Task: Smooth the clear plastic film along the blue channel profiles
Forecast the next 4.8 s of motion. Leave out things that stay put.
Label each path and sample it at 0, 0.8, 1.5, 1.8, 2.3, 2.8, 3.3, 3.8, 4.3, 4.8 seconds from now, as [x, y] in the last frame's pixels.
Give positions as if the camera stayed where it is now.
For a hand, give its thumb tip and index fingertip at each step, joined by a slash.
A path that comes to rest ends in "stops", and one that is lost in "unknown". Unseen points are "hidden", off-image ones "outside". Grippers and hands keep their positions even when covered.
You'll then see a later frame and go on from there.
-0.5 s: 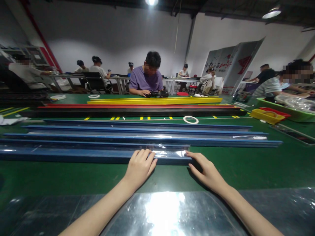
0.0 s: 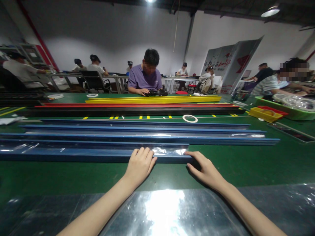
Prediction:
long blue channel profile lined with clear film: [91, 154] [91, 154] [93, 154] [93, 153] [94, 153] [94, 153] [94, 153] [92, 153] [90, 152] [80, 154]
left hand: [155, 157]/[153, 155] [158, 158]/[151, 157] [159, 159]/[152, 157] [158, 159]/[153, 156] [158, 159]/[153, 156] [158, 159]/[153, 156] [157, 159]/[153, 156] [158, 159]/[151, 157] [153, 160]/[148, 156] [147, 159]/[142, 156]
right hand: [190, 164]/[185, 155] [191, 163]/[186, 155] [191, 161]/[188, 156] [191, 161]/[188, 156] [191, 161]/[188, 157] [191, 160]/[188, 156] [191, 161]/[189, 156] stops

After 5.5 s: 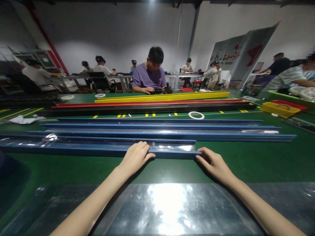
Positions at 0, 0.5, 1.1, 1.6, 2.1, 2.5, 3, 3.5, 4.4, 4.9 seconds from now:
long blue channel profile lined with clear film: [95, 148] [96, 148] [95, 148] [96, 148] [96, 148] [95, 149] [94, 148] [94, 148] [94, 148] [88, 149]
right hand: [198, 156]/[197, 154] [198, 157]/[197, 155] [197, 156]/[197, 155] [197, 156]/[197, 156] [197, 156]/[198, 157] [197, 155]/[198, 156] [197, 156]/[199, 156] [197, 156]/[198, 156] [198, 156]/[199, 156] [201, 148]/[199, 148]

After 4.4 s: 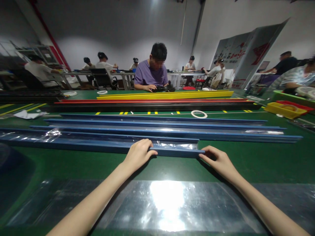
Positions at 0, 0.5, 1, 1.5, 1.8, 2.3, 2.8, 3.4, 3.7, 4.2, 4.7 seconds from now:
long blue channel profile lined with clear film: [97, 144] [92, 144] [86, 144] [85, 145] [99, 146] [111, 148] [115, 147] stops
left hand: [157, 151]/[152, 150] [157, 151]/[151, 150] [158, 152]/[152, 149] [159, 153]/[153, 148] [160, 153]/[153, 146] [161, 155]/[154, 151] stops
right hand: [200, 155]/[201, 155] [204, 147]/[202, 147] [168, 138]/[172, 146] [170, 138]/[174, 146] [190, 140]/[195, 149] [207, 141]/[211, 151] stops

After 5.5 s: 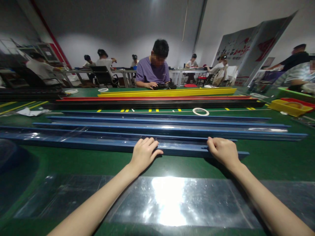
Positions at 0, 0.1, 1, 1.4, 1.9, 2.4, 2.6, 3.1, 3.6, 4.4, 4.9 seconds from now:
long blue channel profile lined with clear film: [116, 145] [116, 145] [113, 145] [112, 145] [113, 145] [126, 146] [129, 146] [131, 146] stops
right hand: [208, 139]/[212, 149] [208, 139]/[212, 149] [206, 140]/[210, 149] [183, 141]/[186, 146] [177, 140]/[183, 145] [200, 141]/[204, 148] stops

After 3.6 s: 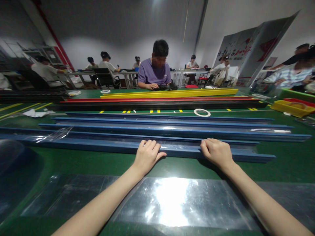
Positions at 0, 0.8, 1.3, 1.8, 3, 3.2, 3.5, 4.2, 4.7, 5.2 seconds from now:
long blue channel profile lined with clear film: [133, 147] [134, 147] [134, 147] [134, 147] [134, 147] [134, 147] [133, 147] [130, 146] [131, 147] [144, 145]
left hand: [166, 153]/[159, 149] [166, 154]/[159, 150] [166, 153]/[159, 150] [166, 154]/[159, 149] [166, 153]/[156, 151] [166, 153]/[157, 150] [166, 152]/[157, 150] [167, 154]/[158, 150] [163, 150]/[161, 147] [160, 147]/[159, 144]
right hand: [202, 142]/[206, 149] [201, 142]/[206, 149] [202, 142]/[206, 149] [201, 142]/[206, 149] [201, 141]/[205, 150] [201, 141]/[205, 150] [200, 142]/[205, 150] [176, 140]/[180, 146] [173, 140]/[176, 146] [193, 140]/[197, 146]

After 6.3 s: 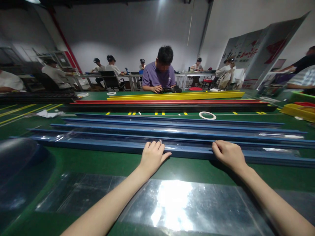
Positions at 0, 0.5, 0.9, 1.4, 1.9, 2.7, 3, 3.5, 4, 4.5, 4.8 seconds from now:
long blue channel profile lined with clear film: [157, 147] [158, 147] [158, 148] [158, 147] [158, 147] [157, 147] [158, 147] [158, 148] [160, 148] [162, 149] [164, 149]
left hand: [170, 153]/[162, 152] [170, 153]/[162, 152] [170, 153]/[162, 152] [170, 153]/[164, 149] [171, 153]/[162, 151] [170, 153]/[162, 151] [170, 153]/[163, 151] [170, 152]/[164, 150] [164, 151]/[164, 150] stops
right hand: [213, 144]/[217, 152] [213, 144]/[217, 152] [213, 144]/[217, 152] [212, 144]/[217, 152] [212, 144]/[217, 152] [212, 144]/[217, 152] [212, 144]/[216, 152] [212, 144]/[216, 151] [189, 142]/[192, 149] [184, 140]/[187, 148] [183, 142]/[186, 147]

